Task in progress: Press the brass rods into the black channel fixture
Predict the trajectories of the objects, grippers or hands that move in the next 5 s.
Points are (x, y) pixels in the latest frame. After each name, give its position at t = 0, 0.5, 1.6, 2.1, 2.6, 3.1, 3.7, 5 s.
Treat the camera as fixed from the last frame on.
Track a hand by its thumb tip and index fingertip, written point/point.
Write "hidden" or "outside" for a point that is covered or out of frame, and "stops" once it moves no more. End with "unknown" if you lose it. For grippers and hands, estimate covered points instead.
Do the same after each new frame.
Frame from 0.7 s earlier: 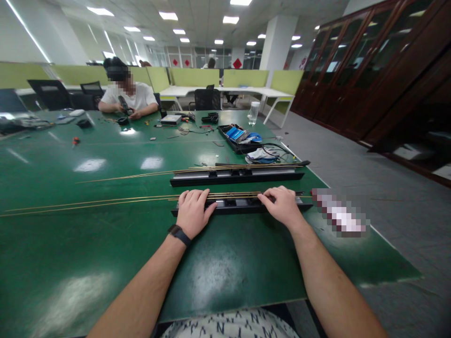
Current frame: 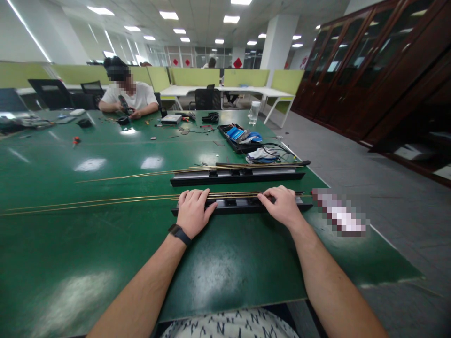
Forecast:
right hand: (259, 195)/(264, 201) (261, 195)/(266, 200) (261, 195)/(266, 201) (259, 196)/(264, 201) (262, 195)/(269, 201) (259, 195)/(263, 201) (262, 195)/(269, 202) (268, 190)/(270, 200)

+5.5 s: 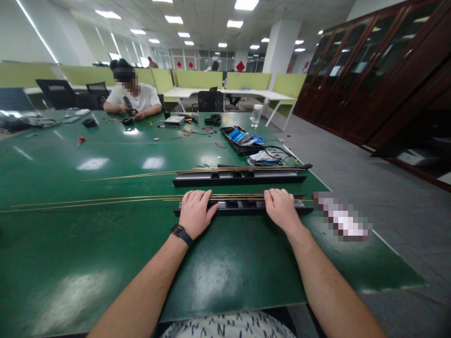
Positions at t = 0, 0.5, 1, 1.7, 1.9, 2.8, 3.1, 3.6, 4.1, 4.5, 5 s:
left hand: (218, 204)/(213, 192) (218, 204)/(213, 192) (218, 204)/(213, 193) (218, 204)/(214, 192) (218, 204)/(213, 192) (218, 203)/(214, 191) (217, 202)/(219, 199) (214, 199)/(215, 200) (216, 199)/(218, 200) stops
right hand: (267, 192)/(270, 202) (269, 190)/(268, 191) (274, 189)/(273, 189) (265, 191)/(265, 188) (269, 190)/(267, 189) (243, 200)/(241, 191) stops

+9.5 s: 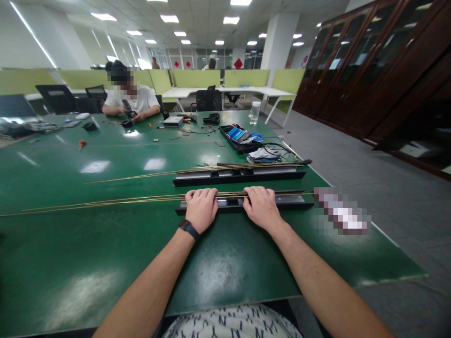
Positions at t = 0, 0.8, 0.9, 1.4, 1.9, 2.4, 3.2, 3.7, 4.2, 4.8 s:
bundle of long brass rods: (166, 198) (167, 198) (167, 198) (173, 199) (174, 198) (175, 198) (182, 198) (180, 198) (178, 197) (175, 198)
black channel fixture: (244, 205) (246, 206) (247, 205) (253, 206) stops
left hand: (215, 199)/(218, 194) (218, 200)/(222, 194) (218, 200)/(222, 194) (224, 201)/(228, 194) (224, 199)/(227, 193) (225, 199)/(227, 195) (229, 199)/(232, 199) (226, 199)/(228, 199) (223, 199)/(225, 200) (222, 200)/(223, 200)
right hand: (246, 198)/(245, 193) (250, 198)/(249, 193) (251, 198)/(249, 193) (257, 198)/(255, 193) (254, 198)/(253, 191) (254, 197)/(253, 190) (259, 196)/(258, 190) (256, 197)/(255, 191) (253, 198)/(252, 191) (260, 196)/(265, 185)

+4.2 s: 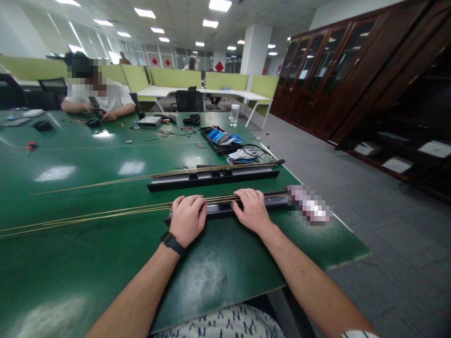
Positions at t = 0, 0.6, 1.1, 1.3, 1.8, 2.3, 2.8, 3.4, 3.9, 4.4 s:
right hand: (235, 202)/(234, 195) (241, 199)/(246, 188) (248, 195)/(247, 185) (262, 189)/(260, 182) (263, 188)/(263, 181) (263, 188)/(262, 181) (259, 188)/(260, 182) (265, 186)/(266, 181) (262, 187)/(263, 182) (257, 188)/(256, 183)

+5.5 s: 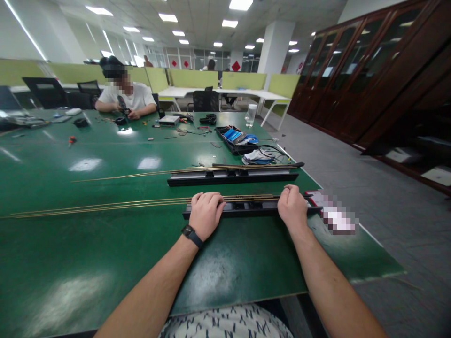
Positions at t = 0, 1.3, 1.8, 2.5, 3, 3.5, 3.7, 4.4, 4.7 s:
right hand: (286, 189)/(284, 187) (285, 191)/(282, 190) (279, 191)/(275, 190) (279, 190)/(277, 202) (278, 190)/(278, 204) (272, 192)/(278, 205) (274, 192)/(279, 204) stops

